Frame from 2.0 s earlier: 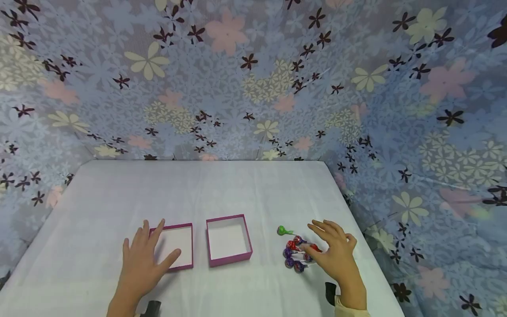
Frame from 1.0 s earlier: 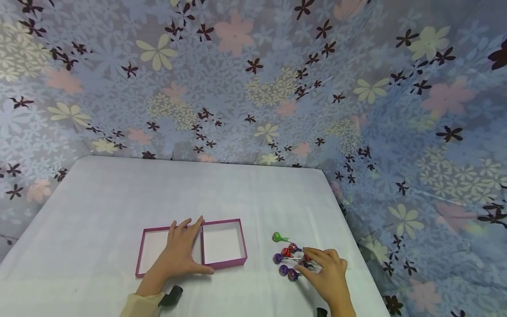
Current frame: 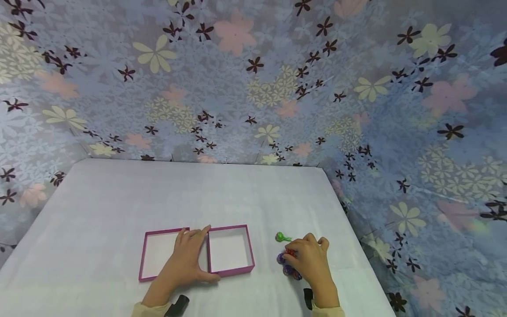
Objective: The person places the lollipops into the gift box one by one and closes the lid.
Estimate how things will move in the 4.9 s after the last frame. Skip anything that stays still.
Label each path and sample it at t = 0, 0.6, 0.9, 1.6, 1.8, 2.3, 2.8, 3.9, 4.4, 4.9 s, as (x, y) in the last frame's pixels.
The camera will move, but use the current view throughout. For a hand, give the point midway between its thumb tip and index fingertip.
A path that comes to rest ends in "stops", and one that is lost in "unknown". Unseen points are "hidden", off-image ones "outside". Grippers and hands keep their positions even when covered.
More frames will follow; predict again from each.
red lollipop: (290, 253) (290, 253) (290, 253) (290, 253) (290, 253) (293, 249) (293, 250) (292, 247) (294, 241) (269, 233)
right hand: (290, 251) (296, 251) (297, 252) (299, 253) (298, 252) (298, 249) (298, 250) (295, 247) (296, 240) (272, 234)

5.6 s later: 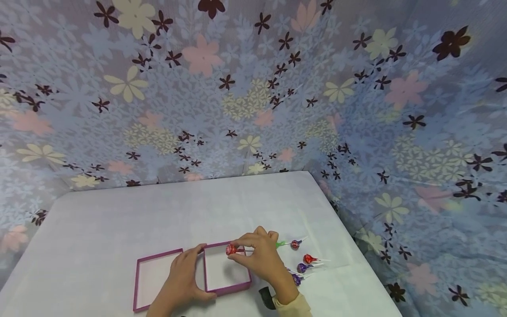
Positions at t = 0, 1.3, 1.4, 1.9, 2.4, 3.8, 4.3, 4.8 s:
red lollipop: (231, 250) (219, 272) (219, 272) (220, 276) stops
right hand: (235, 252) (224, 271) (224, 272) (226, 276) (226, 278) (241, 262) (254, 260) (270, 267)

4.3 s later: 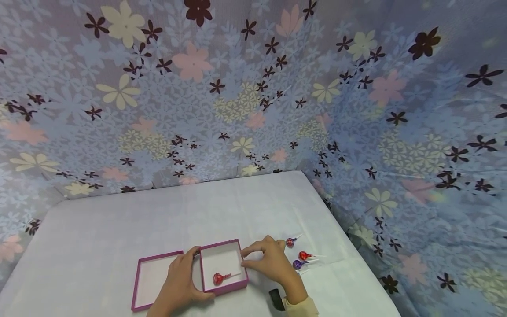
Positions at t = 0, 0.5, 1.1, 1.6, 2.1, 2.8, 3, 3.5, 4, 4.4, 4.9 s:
purple lollipop: (276, 264) (276, 264) (276, 264) (277, 264) (279, 261) (279, 258) (279, 257) (279, 258) (278, 258) (280, 257) (274, 250)
right hand: (248, 258) (265, 264) (277, 264) (281, 265) (284, 258) (286, 255) (286, 256) (285, 256) (283, 257) (285, 255) (279, 248)

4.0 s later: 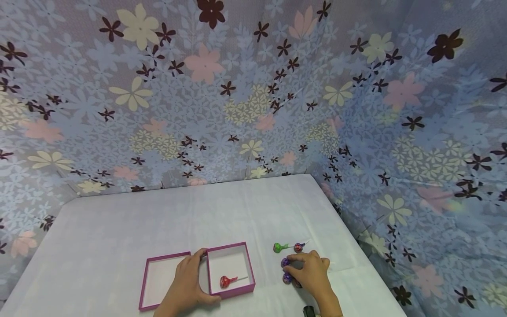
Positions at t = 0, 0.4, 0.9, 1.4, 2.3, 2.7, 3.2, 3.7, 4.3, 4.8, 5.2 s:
purple lollipop: (285, 262) (288, 261) (281, 254) (265, 247) (240, 252) (228, 256) (223, 262) (224, 266) stops
right hand: (291, 262) (293, 260) (287, 253) (271, 247) (245, 251) (234, 256) (229, 261) (229, 265) stops

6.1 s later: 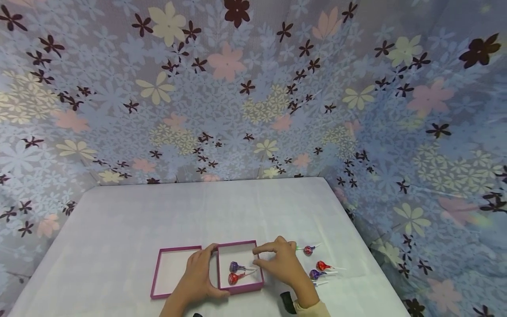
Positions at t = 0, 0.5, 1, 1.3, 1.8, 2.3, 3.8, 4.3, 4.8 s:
purple lollipop: (308, 286) (308, 286) (308, 286) (308, 286) (308, 286) (308, 287) (307, 285) (298, 275) (280, 260)
right hand: (259, 256) (282, 261) (299, 266) (306, 271) (310, 274) (312, 278) (312, 283) (304, 273) (285, 259)

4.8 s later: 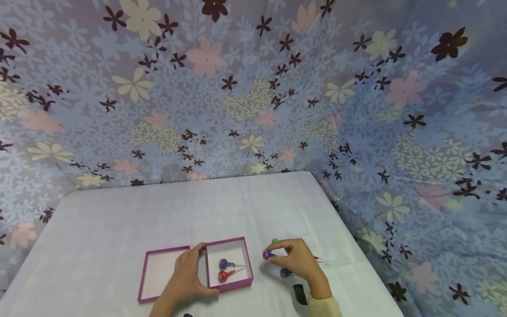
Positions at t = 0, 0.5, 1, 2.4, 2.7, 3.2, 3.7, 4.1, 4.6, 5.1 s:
purple lollipop: (268, 254) (248, 250) (230, 254) (223, 258) stops
right hand: (273, 253) (252, 248) (235, 252) (228, 257) (227, 256) (227, 253) (227, 251) (228, 251) (230, 250) (246, 247)

